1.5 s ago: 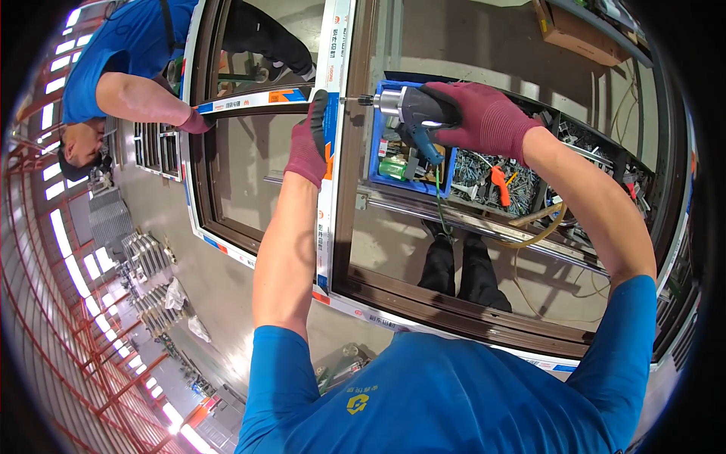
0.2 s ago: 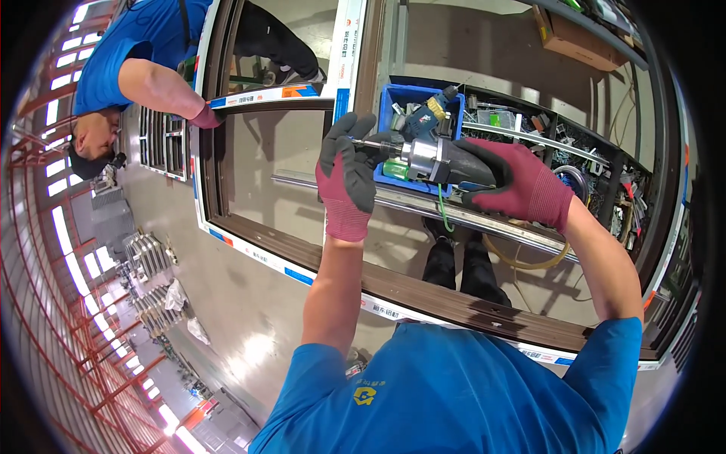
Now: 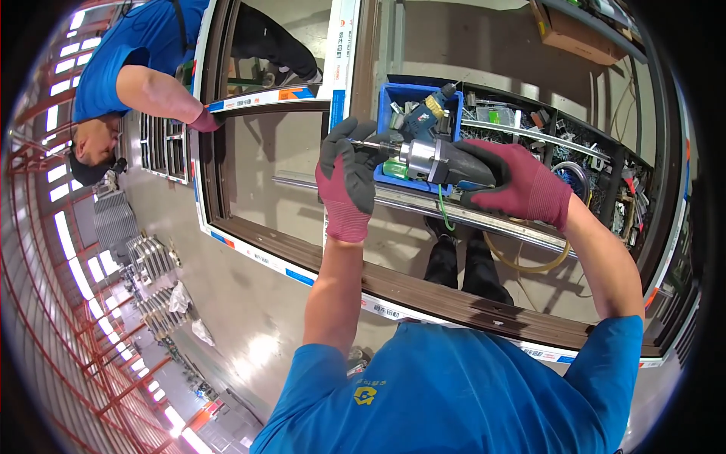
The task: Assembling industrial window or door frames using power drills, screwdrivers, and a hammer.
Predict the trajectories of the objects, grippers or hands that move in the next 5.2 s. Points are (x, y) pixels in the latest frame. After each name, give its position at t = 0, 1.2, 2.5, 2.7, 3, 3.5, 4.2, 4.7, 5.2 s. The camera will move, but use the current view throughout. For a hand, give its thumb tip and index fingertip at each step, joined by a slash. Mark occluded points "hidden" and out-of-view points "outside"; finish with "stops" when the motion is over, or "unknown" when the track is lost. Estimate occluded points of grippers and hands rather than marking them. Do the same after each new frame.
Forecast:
black and silver pneumatic screwdriver: (442, 162) (449, 102) (429, 96) (425, 96) (422, 97) (427, 97) (532, 179) (528, 187) (528, 187)
small screw: (356, 142) (367, 92) (363, 94) (362, 94) hidden hidden hidden hidden hidden
left hand: (338, 139)/(352, 120) (324, 92)/(335, 101) (325, 93)/(335, 106) (326, 93)/(334, 106) (327, 92)/(335, 106) (332, 90)/(338, 102) (317, 97)/(305, 108) (351, 31)/(331, 51) (293, 49)/(303, 66)
right hand: (482, 200)/(459, 149) (476, 127)/(464, 87) (455, 115)/(443, 80) (452, 115)/(439, 80) (448, 115)/(435, 81) (452, 118)/(440, 83) (529, 200)/(541, 187) (516, 228)/(530, 210) (500, 327)/(519, 309)

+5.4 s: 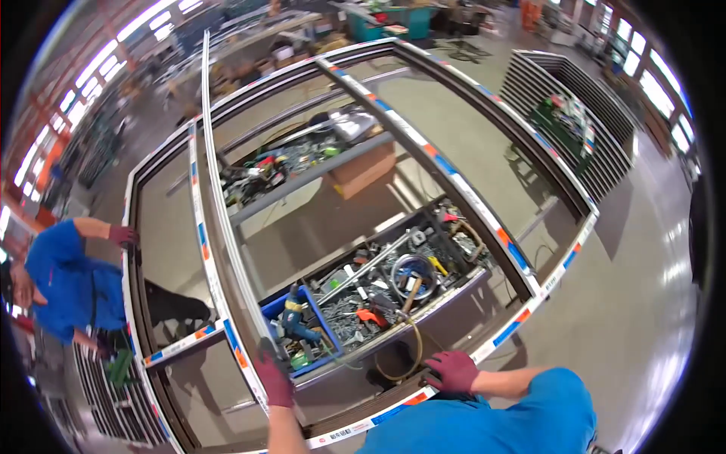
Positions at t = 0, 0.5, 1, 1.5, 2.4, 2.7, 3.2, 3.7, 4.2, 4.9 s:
long white aluminium strip: (218, 204) (490, 183) (544, 158) (533, 136) (520, 131) (514, 129) (499, 115) (479, 105) (481, 105) hidden
left hand: (264, 343)/(276, 343) (456, 318)/(455, 325) (549, 216)/(538, 215) (550, 165)/(540, 173) (534, 157)/(528, 164) (531, 155)/(524, 159) (514, 137)/(508, 139) (511, 134)/(504, 136) (519, 138)/(507, 139) (603, 210)/(600, 214)
right hand: (426, 382)/(427, 365) (431, 381)/(430, 370) (580, 374)/(579, 371) (582, 376)/(578, 378) (608, 235)/(606, 236) (588, 196)/(585, 196) (527, 128)/(519, 127) (471, 104)/(464, 102) (473, 103)/(470, 101) (494, 118)/(488, 116)

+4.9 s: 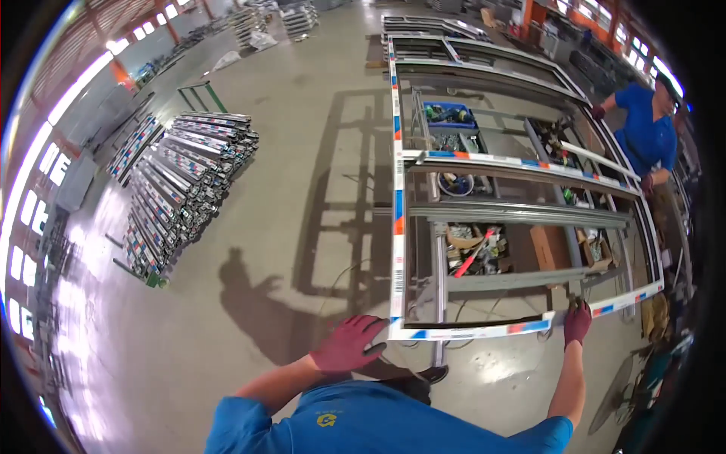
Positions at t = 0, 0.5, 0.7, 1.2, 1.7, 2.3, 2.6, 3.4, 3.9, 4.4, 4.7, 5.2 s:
wooden-handled hammer: hidden hidden hidden hidden (442, 165) (442, 165) (443, 181) (442, 181) (461, 130) (462, 89) (467, 118) (494, 159)
small metal block marked 2: hidden hidden hidden hidden (453, 173) (453, 173) (453, 173) (462, 179) (476, 117) (464, 72) (480, 101) (521, 150)
left hand: (381, 354)/(389, 326) (251, 307)/(248, 285) (238, 286)/(236, 270) (288, 176)/(293, 162) (378, 105)/(388, 96) (405, 101)/(414, 95) (401, 100)/(412, 96) (401, 99)/(410, 98) (451, 108)/(467, 101) (475, 111)/(473, 120) (485, 139)/(485, 145) (503, 173)/(524, 163)
right hand: (574, 305)/(577, 300) (417, 258)/(421, 255) (445, 228)/(440, 236) (523, 199)/(519, 203) (527, 178)/(532, 197) (450, 181)/(449, 189) (450, 193)/(439, 203) (456, 202)/(452, 205) (472, 148)/(472, 154) (463, 107)/(480, 119) (475, 132)/(480, 144) (515, 191)/(512, 194)

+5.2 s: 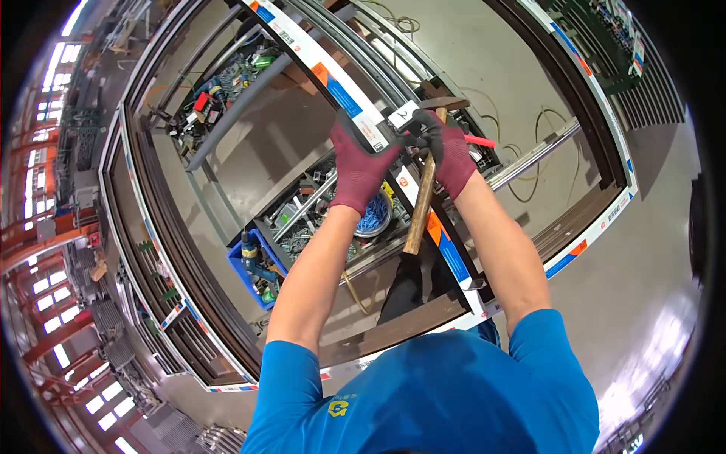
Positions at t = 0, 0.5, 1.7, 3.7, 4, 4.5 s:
wooden-handled hammer: (429, 170) (425, 175) (424, 173) (436, 151) (459, 140) (453, 139)
small metal block marked 2: (404, 116) (392, 124) (401, 119) stops
left hand: (399, 144)/(344, 114) (393, 139)/(366, 97) (392, 146)/(389, 115) (388, 139)/(382, 117) stops
right hand: (416, 111)/(418, 115) (404, 121)/(410, 134) (397, 125)/(400, 137) (436, 147)/(429, 148) (443, 138)/(439, 144) (435, 144)/(434, 144)

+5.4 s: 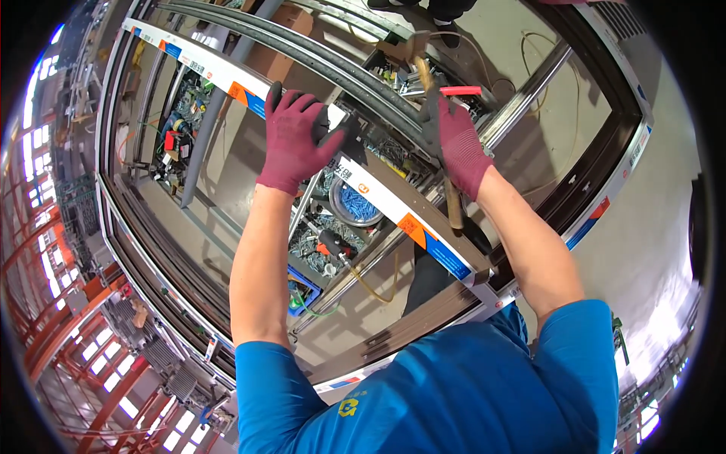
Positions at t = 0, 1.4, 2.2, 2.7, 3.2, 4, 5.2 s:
wooden-handled hammer: (437, 119) (398, 198) (366, 257) stops
small metal block marked 2: (336, 118) (353, 218) (353, 218) (353, 218) (353, 218) hidden hidden
blue and yellow electric drill: hidden (265, 273) (260, 286) (319, 330) (607, 191) (481, 19) (467, 11)
left hand: (340, 135)/(325, 114) (319, 240)/(308, 245) (267, 295)/(269, 294) (356, 365)/(310, 366) (610, 294)/(605, 239) (497, 28)/(500, 32) (486, 20)/(488, 27)
right hand: (416, 139)/(412, 136) (386, 207)/(392, 210) (368, 262)/(368, 243) (325, 327)/(312, 319) (688, 205)/(659, 157) (594, 47)/(599, 23) (593, 45)/(598, 24)

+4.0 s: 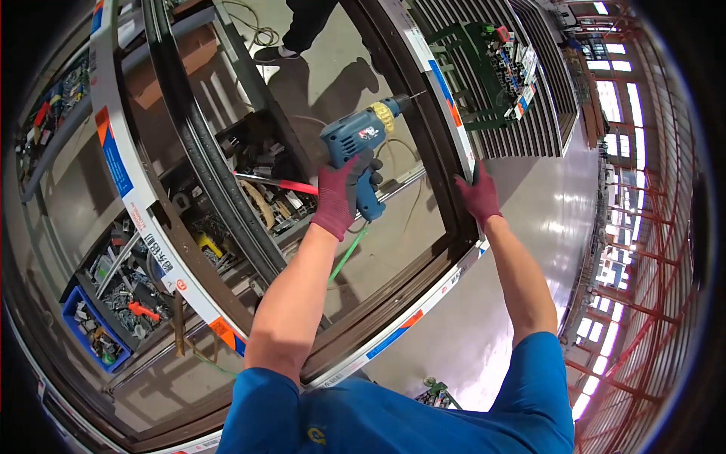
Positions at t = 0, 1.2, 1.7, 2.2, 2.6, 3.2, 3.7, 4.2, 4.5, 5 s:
blue and yellow electric drill: (358, 134) (351, 121) (347, 119) (350, 118) (352, 117) (352, 113) (354, 112) (350, 114) (350, 113) (356, 105)
left hand: (369, 153)/(370, 155) (363, 141)/(361, 145) (362, 138)/(358, 142) (364, 134)/(362, 141) (366, 134)/(363, 141) (365, 130)/(361, 138) (367, 129)/(364, 139) (361, 130)/(361, 137) (362, 132)/(359, 137) (367, 125)/(367, 133)

